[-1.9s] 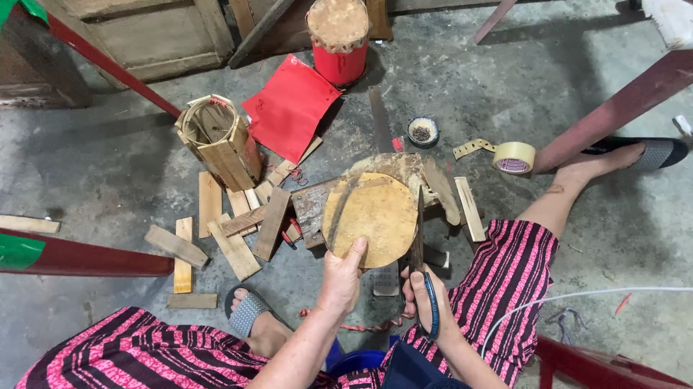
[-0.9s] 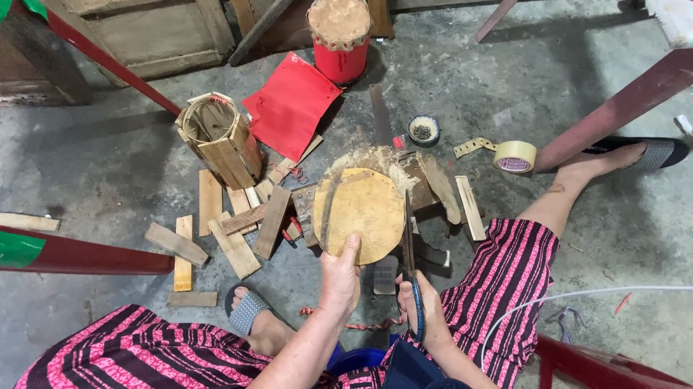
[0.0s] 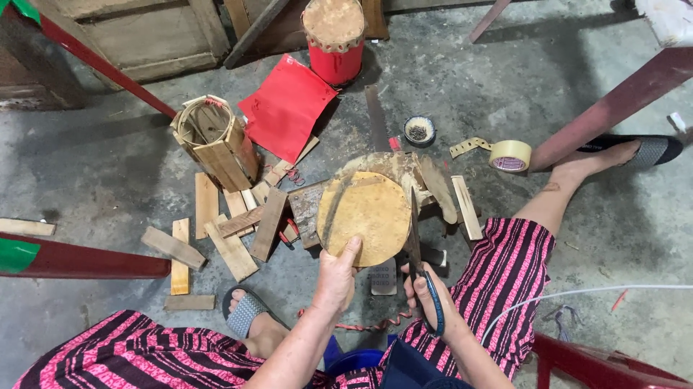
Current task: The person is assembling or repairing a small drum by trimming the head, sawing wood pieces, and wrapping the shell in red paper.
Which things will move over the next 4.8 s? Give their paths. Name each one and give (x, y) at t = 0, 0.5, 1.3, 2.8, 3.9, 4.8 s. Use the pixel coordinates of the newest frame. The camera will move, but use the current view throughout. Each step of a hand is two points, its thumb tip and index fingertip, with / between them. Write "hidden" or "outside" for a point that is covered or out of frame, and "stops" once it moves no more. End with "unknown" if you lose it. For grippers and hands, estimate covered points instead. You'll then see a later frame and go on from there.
round yellow template disc: (364, 218) (366, 220) (319, 212) (303, 205) (352, 218) (353, 221)
mottled hide drumhead: (386, 168) (389, 168) (331, 161) (311, 148) (369, 162) (372, 166)
large dark-handled scissors: (418, 265) (419, 265) (391, 293) (394, 288) (409, 261) (410, 265)
left hand: (356, 241)/(358, 230) (359, 243)/(361, 232) (312, 233)/(323, 226) (301, 230)/(290, 215) (343, 242)/(344, 231) (344, 243)/(345, 230)
right hand: (419, 276)/(402, 269) (416, 274)/(403, 276) (390, 326)/(405, 292) (420, 329)/(388, 300) (398, 279)/(393, 273) (417, 283)/(395, 267)

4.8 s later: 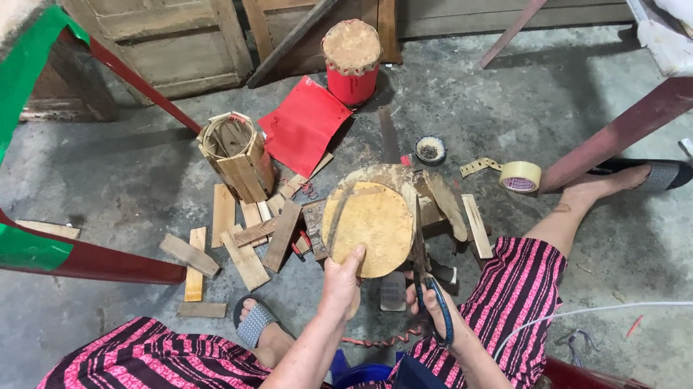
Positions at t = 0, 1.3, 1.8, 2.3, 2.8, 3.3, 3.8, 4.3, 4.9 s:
round yellow template disc: (368, 229) (372, 230) (379, 232) (378, 235) (382, 241) (383, 239) (385, 251) (384, 252) (388, 261)
mottled hide drumhead: (388, 177) (396, 181) (403, 185) (408, 190) (419, 204) (421, 202) (428, 219) (429, 223) (436, 236)
large dark-handled scissors: (422, 274) (424, 272) (434, 273) (440, 279) (448, 284) (442, 283) (449, 289) (450, 294) (450, 297)
left hand: (359, 250)/(360, 238) (364, 252)/(364, 244) (369, 254)/(369, 242) (364, 253)/(365, 241) (365, 257)/(367, 249) (367, 254)/(370, 248) (366, 264)/(367, 251) (364, 264)/(366, 251) (368, 271)/(368, 258)
right hand: (430, 292)/(408, 276) (422, 285)/(408, 289) (431, 283)/(420, 294) (443, 291)/(427, 288) (447, 298)/(447, 310) (455, 299)/(427, 298) (454, 304)/(441, 308) (452, 308)/(444, 315) (454, 313)/(437, 312)

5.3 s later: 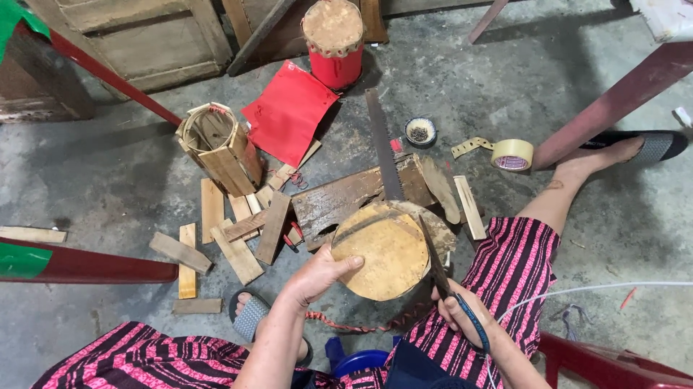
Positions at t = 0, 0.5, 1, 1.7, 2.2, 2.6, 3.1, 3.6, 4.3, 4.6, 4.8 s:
round yellow template disc: (380, 252) (379, 254) (383, 260) (384, 264) (382, 266) (386, 273) (387, 278) (391, 283) (390, 297) stops
mottled hide drumhead: (429, 225) (429, 228) (434, 236) (434, 238) (433, 241) (440, 254) (440, 258) (443, 264) hidden hidden hidden
large dark-handled scissors: (443, 284) (445, 282) (446, 284) (446, 282) (451, 285) (453, 288) (463, 294) (463, 295) (467, 296) (461, 291) (460, 291)
left hand: (358, 265)/(359, 247) (358, 265)/(358, 254) (361, 271)/(362, 258) (360, 272)/(365, 261) (358, 274)/(364, 261) (362, 280)/(365, 277) (361, 285)/(366, 280) (364, 289)/(365, 282) (364, 298)/(362, 298) (364, 299)/(363, 296) (364, 300)/(356, 303)
right hand: (448, 296)/(432, 300) (450, 297)/(441, 308) (446, 298)/(440, 303) (451, 294)/(438, 294) (451, 297)/(457, 309) (457, 298)/(451, 307) (465, 307)/(463, 313) (463, 304)/(463, 314) (464, 317)/(471, 305) (456, 323)/(473, 293) (457, 315)/(480, 299)

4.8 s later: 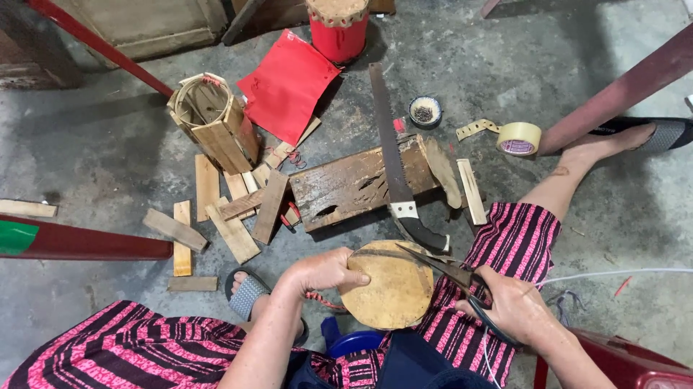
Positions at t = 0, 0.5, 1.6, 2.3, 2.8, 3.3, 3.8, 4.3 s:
large dark-handled scissors: (460, 278) (465, 284) (464, 291) (465, 291) (463, 287) (469, 272) (460, 280) (468, 296)
right hand: (457, 302)/(481, 287) (457, 307)/(474, 290) (467, 314)/(460, 307) (458, 311)/(474, 309) (456, 309)/(478, 304) (474, 305)/(477, 270) (461, 317)/(481, 276) (466, 317)/(484, 313)

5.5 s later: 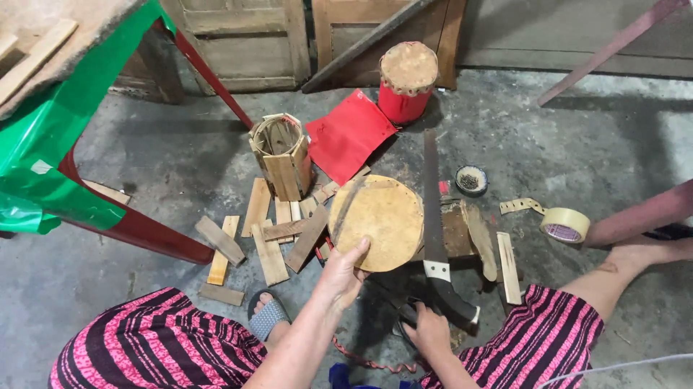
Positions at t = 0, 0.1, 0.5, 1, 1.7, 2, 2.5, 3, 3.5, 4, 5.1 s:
round yellow template disc: (376, 223) (377, 222) (400, 234) (409, 249) (405, 243) (407, 245) (399, 244) (397, 247) (398, 257) (410, 263) (377, 236)
large dark-handled scissors: (402, 308) (407, 307) (503, 273) (514, 233) (456, 300) (456, 304) (455, 305) (456, 301) (461, 304) (468, 306) (399, 307)
left hand: (365, 243)/(370, 234) (365, 243)/(367, 233) (383, 253)/(384, 238) (395, 272)/(396, 252) (389, 266)/(386, 246) (392, 269)/(390, 245) (385, 266)/(384, 245) (384, 268)/(387, 249) (384, 274)/(389, 259) (394, 282)/(398, 269) (342, 239)/(367, 234)
right hand: (404, 323)/(416, 304) (402, 323)/(420, 313) (458, 297)/(466, 275) (461, 259)/(471, 238) (448, 328)/(446, 301) (456, 319)/(439, 303) (440, 320)/(443, 309) (438, 322)/(460, 307) (442, 321)/(461, 308) (448, 317)/(462, 306) (406, 314)/(417, 305)

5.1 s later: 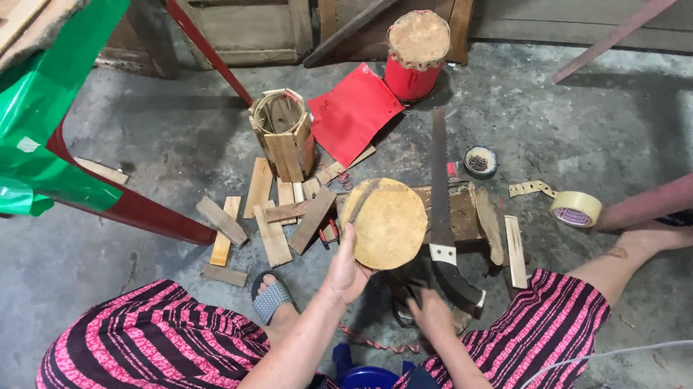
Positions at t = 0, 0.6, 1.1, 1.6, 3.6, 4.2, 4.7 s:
round yellow template disc: (383, 224) (448, 253) (503, 256) (499, 259) (522, 255) stops
mottled hide drumhead: hidden (399, 239) (398, 217) (380, 185) (296, 119) (362, 121) (398, 192)
wooden slat drum shell: (284, 134) (284, 134) (284, 134) (284, 134) (299, 157) (354, 176) (384, 232)
left hand: (348, 228)/(373, 222) (385, 241)/(405, 251) (382, 239)/(387, 242) (370, 204)/(373, 206) (293, 136)/(295, 127) (347, 142)/(346, 125) (376, 209)/(367, 165)
right hand: (411, 301)/(423, 292) (485, 265)/(484, 256) (520, 283)/(524, 272) (514, 287)/(521, 276) (526, 276)/(533, 281) (471, 204)/(482, 189) (432, 194)/(441, 173)

